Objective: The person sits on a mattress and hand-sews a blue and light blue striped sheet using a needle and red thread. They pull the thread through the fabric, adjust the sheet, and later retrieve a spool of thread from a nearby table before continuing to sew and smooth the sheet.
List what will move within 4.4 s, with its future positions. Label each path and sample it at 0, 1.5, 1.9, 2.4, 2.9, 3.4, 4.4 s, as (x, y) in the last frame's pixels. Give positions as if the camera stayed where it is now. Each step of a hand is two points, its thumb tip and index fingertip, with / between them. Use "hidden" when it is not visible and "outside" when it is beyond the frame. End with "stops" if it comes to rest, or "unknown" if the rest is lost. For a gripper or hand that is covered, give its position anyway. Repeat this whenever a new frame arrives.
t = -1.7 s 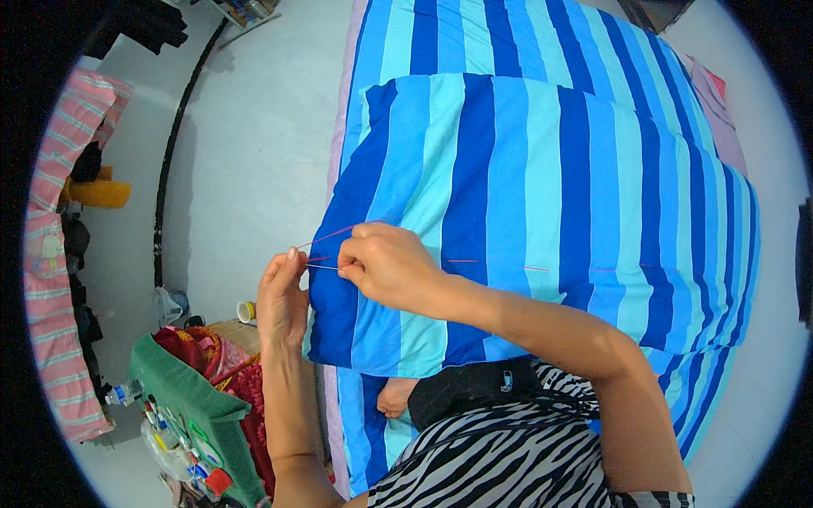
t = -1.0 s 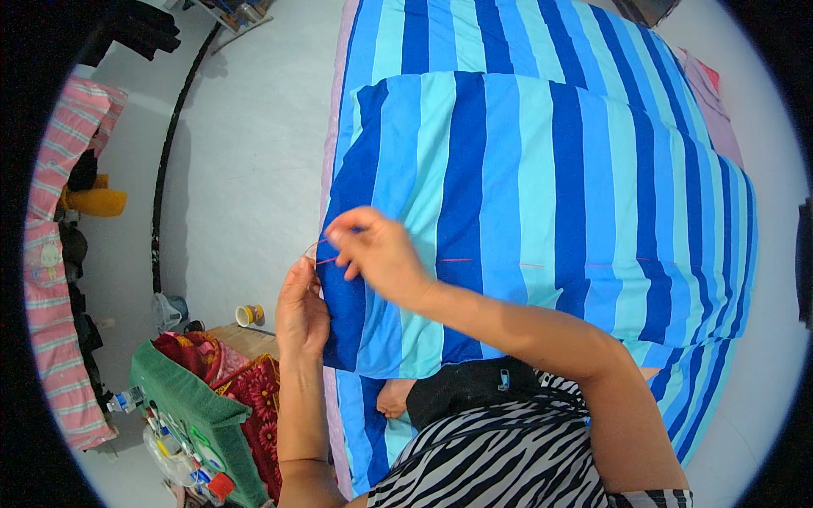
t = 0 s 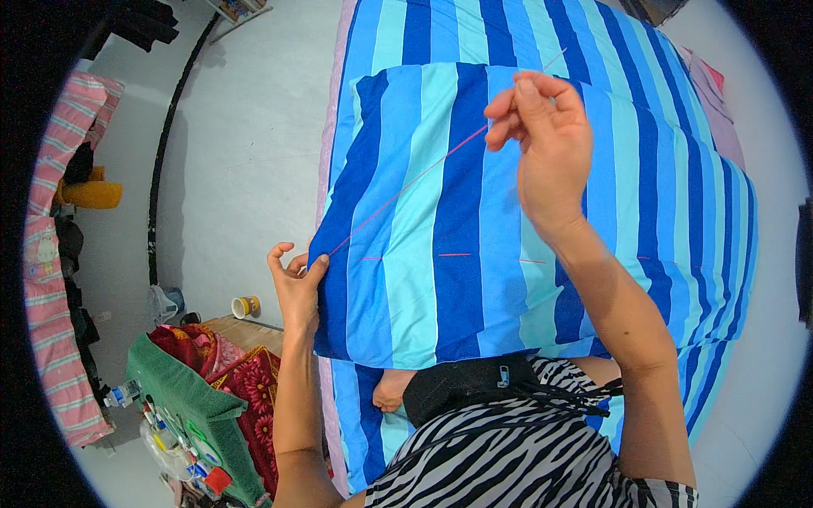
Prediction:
blue striped quilt: (514, 213) (525, 214) (527, 213) (523, 215) (580, 234) (582, 229) (597, 133)
sewing needle with red thread: (554, 61) (305, 254) (454, 161) (451, 163) (515, 128) hidden hidden
left hand: (322, 256)/(301, 245) (310, 256)/(326, 250) (298, 268)/(314, 264) (329, 261)/(309, 257) (313, 264)/(331, 263) (290, 256)/(294, 259) (328, 45)/(319, 46)
right hand: (523, 82)/(512, 79) (320, 260)/(319, 246) (440, 170)/(437, 175) (438, 177)/(435, 180) (511, 136)/(504, 133) (702, 346)/(695, 349) (694, 339)/(708, 336)

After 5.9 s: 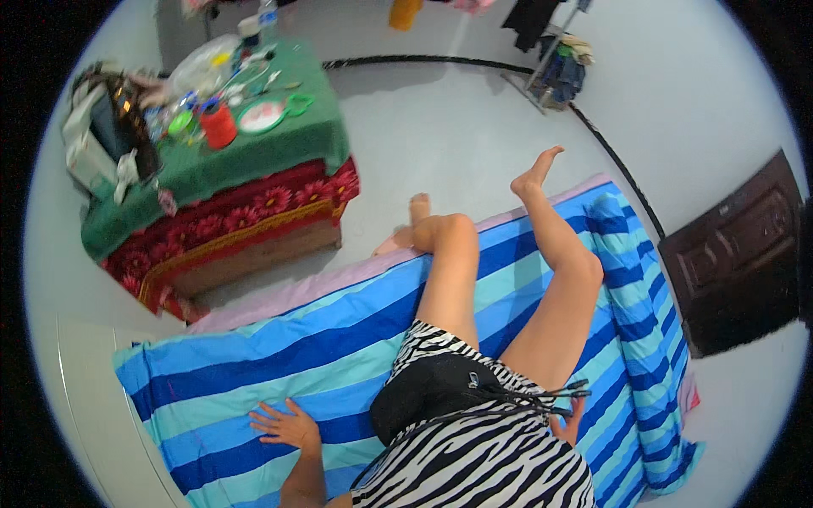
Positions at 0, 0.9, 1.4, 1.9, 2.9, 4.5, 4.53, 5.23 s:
small silver blade: hidden (296, 106) (296, 106) (296, 106) (296, 106) (511, 212) (538, 207) (579, 197)
left hand: (288, 402)/(260, 405) (267, 297)/(259, 291) (239, 109)/(236, 112) (243, 97)/(241, 98) (235, 103)/(231, 105) (545, 184)/(542, 182) (546, 185)/(543, 182) (562, 190)/(558, 189)
right hand: (553, 418)/(580, 396) (445, 154)/(442, 150) (526, 227)/(526, 231) (529, 242)/(528, 243) (524, 245)/(523, 243) (551, 195)/(549, 195) (569, 193)/(566, 195) (615, 236)/(612, 235)

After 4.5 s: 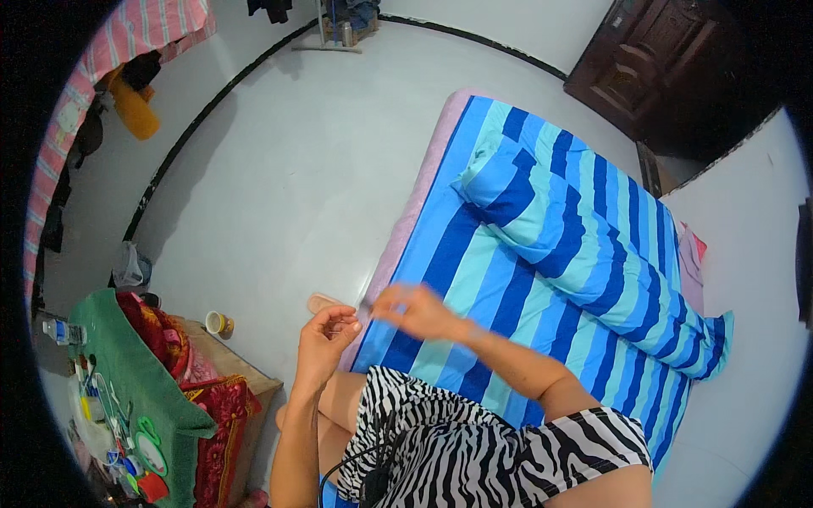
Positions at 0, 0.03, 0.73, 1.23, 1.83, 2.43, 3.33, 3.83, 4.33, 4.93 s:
blue striped quilt: (584, 260) (584, 260) (584, 260) (612, 263) (588, 283) (569, 338) (450, 413) stops
sewing needle with red thread: hidden hidden hidden hidden hidden (486, 357) (474, 387) hidden hidden hidden
small silver blade: (366, 305) (388, 279) (430, 220) (461, 179) (469, 358) (550, 288) (502, 390) (489, 400) (207, 438) (136, 407)
left hand: (357, 324)/(353, 314) (359, 323)/(355, 311) (392, 273)/(389, 261) (400, 286)/(398, 276) (499, 284)/(486, 280) (486, 391)/(496, 386) (478, 392)/(471, 391) (453, 363)/(443, 365) (254, 485)/(263, 482) (246, 505)/(252, 502)
right hand: (378, 314)/(378, 309) (403, 276)/(402, 274) (512, 235)/(508, 232) (472, 188)/(472, 183) (481, 363)/(482, 360) (551, 289)/(541, 289) (505, 397)/(505, 396) (499, 399)/(500, 398) (220, 430)/(220, 423) (138, 402)/(137, 400)

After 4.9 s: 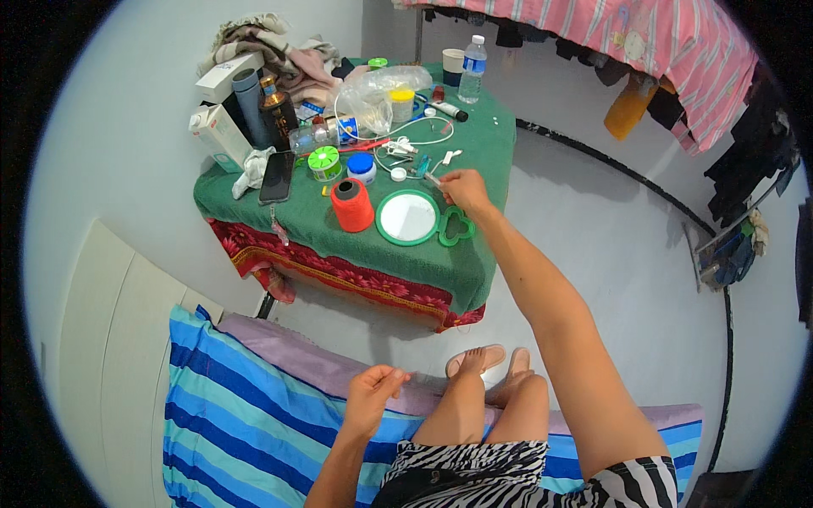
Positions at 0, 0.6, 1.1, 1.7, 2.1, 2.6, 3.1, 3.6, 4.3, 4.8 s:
sewing needle with red thread: hidden hidden hidden hidden (555, 416) (598, 384) (595, 401) (568, 390) (584, 435) (604, 446)
small silver blade: (433, 180) (444, 159) stops
red thread spool: (352, 206) (352, 206) (352, 206) (352, 206) (352, 206) (352, 206) (355, 195) (452, 293) (559, 401) (585, 431)
left hand: (401, 375)/(405, 381) (422, 391)/(427, 396) (440, 413)/(442, 420) (516, 472)/(513, 469) (547, 477)/(544, 476) (522, 467)/(533, 458) (369, 209)/(339, 173) (453, 295)/(433, 248) (570, 416)/(559, 357) (596, 437)/(590, 397)
right hand: (443, 187)/(442, 184) (456, 159)/(459, 149) (553, 289)/(545, 281) (506, 440)/(495, 438) (570, 424)/(555, 422) (598, 404)/(587, 398) (605, 412)/(595, 410) (581, 401)/(574, 396) (590, 438)/(589, 437) (606, 451)/(607, 447)

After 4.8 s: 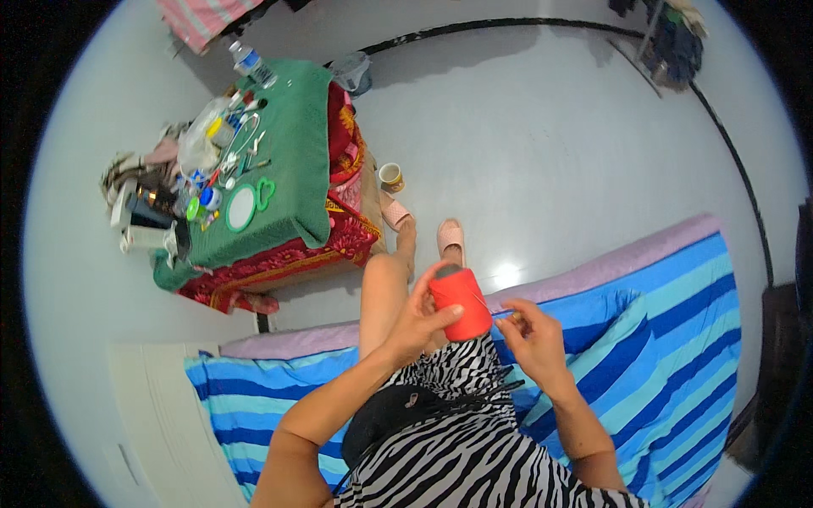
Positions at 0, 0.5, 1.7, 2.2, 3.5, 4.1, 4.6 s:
sewing needle with red thread: (495, 314) (522, 334) (463, 356) (458, 356) (469, 363) (423, 342) (407, 345)
red thread spool: (459, 302) (499, 314) (431, 339) (430, 339) (443, 353) (412, 346) (405, 345)
brass thimble ring: hidden hidden hidden hidden hidden (483, 351) (468, 361)
left hand: (458, 307)/(443, 261) (501, 318)/(491, 278) (430, 342)/(430, 299) (427, 341)/(429, 301) (441, 357)/(442, 310) (404, 344)/(419, 304) (406, 344)/(412, 301)
right hand: (501, 319)/(503, 314) (532, 340)/(534, 340) (469, 364)/(473, 364) (465, 364)/(469, 364) (476, 374)/(480, 376) (480, 358)/(479, 340) (463, 370)/(478, 348)

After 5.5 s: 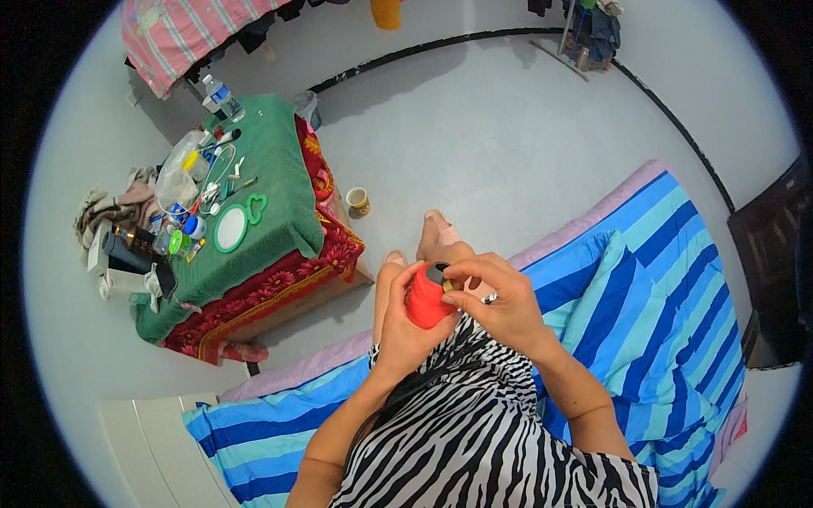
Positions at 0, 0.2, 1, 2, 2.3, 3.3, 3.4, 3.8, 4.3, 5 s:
sewing needle with red thread: hidden hidden hidden hidden (212, 230) (223, 225) (225, 225) (230, 223) (230, 237) (230, 251)
small silver blade: (232, 177) (232, 177) (232, 177) (232, 177) (229, 182) (213, 200) (216, 198) (222, 197) (229, 195) (234, 205)
red thread spool: (429, 296) (429, 297) (419, 281) (229, 231) (203, 233) (212, 221) (213, 221) (218, 221) (221, 225) (226, 233)
brass thimble ring: (448, 287) (447, 292) hidden hidden (193, 233) (216, 216) (215, 218) (215, 220) (210, 221) (210, 228)
left hand: (459, 315)/(425, 265) (457, 318)/(424, 266) (440, 303)/(424, 256) (231, 228)/(213, 220) (203, 229)/(185, 229) (223, 217)/(191, 217) (223, 217)/(192, 215) (225, 220)/(197, 212) (218, 225)/(205, 206) (209, 233)/(216, 207)
right hand: (452, 295)/(454, 275) (451, 301)/(449, 281) (431, 300)/(410, 253) (219, 223)/(207, 216) (221, 190)/(220, 185) (201, 185)/(196, 188) (203, 184)/(199, 186) (205, 181)/(203, 184) (207, 183)/(208, 183) (208, 193)/(206, 192)

